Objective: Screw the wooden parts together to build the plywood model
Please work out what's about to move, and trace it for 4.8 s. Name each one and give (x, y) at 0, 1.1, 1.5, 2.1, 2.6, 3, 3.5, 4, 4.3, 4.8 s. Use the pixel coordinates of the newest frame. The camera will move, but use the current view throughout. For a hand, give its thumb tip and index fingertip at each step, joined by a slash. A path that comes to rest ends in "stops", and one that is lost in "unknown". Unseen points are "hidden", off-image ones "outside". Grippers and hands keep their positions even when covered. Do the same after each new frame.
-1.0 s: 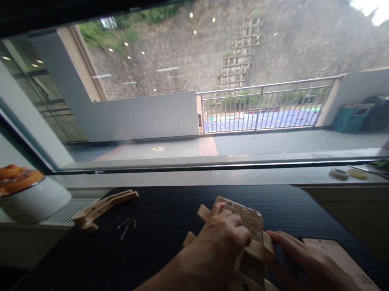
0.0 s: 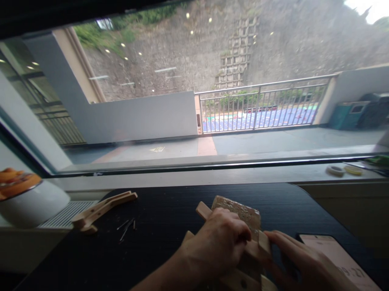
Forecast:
bent wooden frame assembly with holes: (250, 247) (228, 226) (224, 223) (218, 234) (215, 236) (213, 242) (212, 245) stops
brown plastic-wrapped board: (242, 223) (223, 245) (210, 226) stops
left hand: (248, 244)/(254, 247) (210, 199)/(208, 200) (181, 222)/(183, 224) (185, 230)/(188, 230) (182, 224)/(182, 227) (180, 217)/(180, 221) (184, 223)/(185, 226) (183, 225)/(184, 228) stops
right hand: (264, 252)/(270, 259) (254, 222)/(261, 237) (251, 216)/(250, 223) (250, 229)/(244, 217) (245, 237)/(242, 225) (244, 239)/(238, 228) (243, 242)/(238, 241) (244, 240)/(234, 229) stops

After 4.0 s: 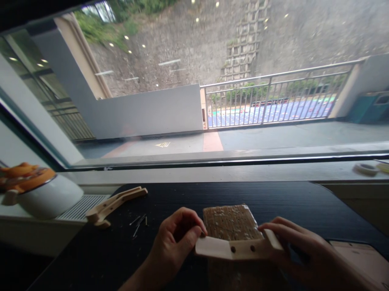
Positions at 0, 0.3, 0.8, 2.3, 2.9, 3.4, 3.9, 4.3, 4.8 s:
bent wooden frame assembly with holes: (234, 249) (233, 249) (232, 249) (245, 250) (253, 251) (257, 250) (257, 252) stops
left hand: (201, 226)/(201, 230) (199, 226)/(200, 229) (200, 227)/(199, 228) (253, 235)/(264, 238) (253, 245)/(266, 255) (260, 251)/(265, 266) (258, 253)/(264, 263) (255, 254)/(262, 259) (264, 261)/(264, 255)
right hand: (269, 246)/(256, 233) (267, 244)/(255, 234) (267, 245)/(255, 233) (263, 243)/(262, 248) (266, 244)/(270, 254) (268, 245)/(271, 255) (268, 244)/(274, 256) (268, 244)/(268, 254) (268, 246)/(264, 251)

